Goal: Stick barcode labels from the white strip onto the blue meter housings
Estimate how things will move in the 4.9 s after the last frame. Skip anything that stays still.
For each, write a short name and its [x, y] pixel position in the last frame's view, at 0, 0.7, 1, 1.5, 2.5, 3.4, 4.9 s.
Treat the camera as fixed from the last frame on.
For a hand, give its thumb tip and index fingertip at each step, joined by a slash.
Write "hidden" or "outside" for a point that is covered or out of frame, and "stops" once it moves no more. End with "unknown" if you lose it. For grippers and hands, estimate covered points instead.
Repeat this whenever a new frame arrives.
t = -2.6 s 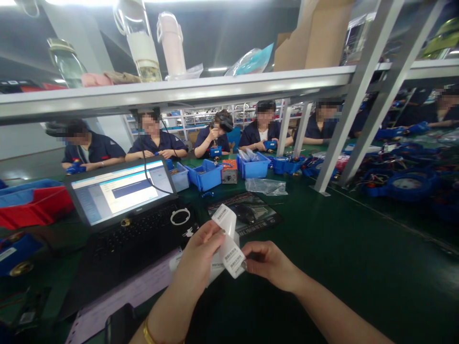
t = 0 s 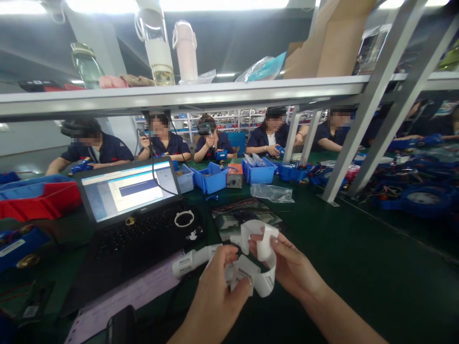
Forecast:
white barcode label strip: [254, 258] [256, 263] [256, 263] [255, 262] [225, 256] [237, 248] [246, 257]
left hand: [240, 279]/[237, 251] [234, 281]/[242, 256] [238, 284]/[244, 259] [237, 285]/[231, 250] [214, 255]/[202, 237] [224, 270]/[218, 252] [243, 282]/[245, 268]
right hand: [272, 239]/[262, 230] [271, 238]/[262, 225] [270, 238]/[261, 225] [272, 237]/[264, 225] [257, 257]/[256, 265] [268, 242]/[260, 234] [258, 248]/[258, 256]

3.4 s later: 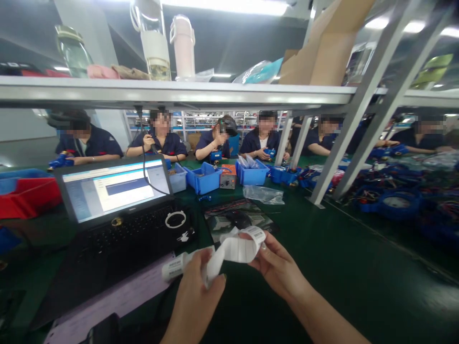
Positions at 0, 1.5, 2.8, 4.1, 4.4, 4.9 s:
white barcode label strip: [231, 250] [239, 259] [240, 253] [244, 243] [242, 248] [234, 296]
left hand: [218, 273]/[211, 254] [236, 285]/[239, 270] [222, 274]/[222, 262] [206, 266]/[211, 254] [198, 263]/[202, 258] [209, 272]/[222, 263]
right hand: [261, 243]/[254, 236] [252, 250]/[252, 258] [266, 236]/[268, 235] [281, 230]/[280, 227] [279, 232]/[284, 229] [252, 255]/[247, 246]

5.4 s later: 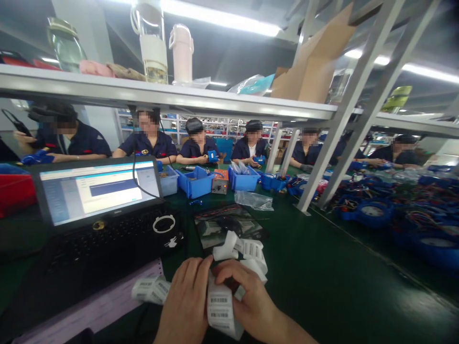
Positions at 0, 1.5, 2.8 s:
white barcode label strip: [228, 291] [223, 269] [213, 296]
left hand: [198, 289]/[212, 260] [196, 270]/[199, 270] [199, 269]/[197, 272]
right hand: [223, 296]/[218, 291] [234, 276]/[236, 268] [229, 292]/[228, 293]

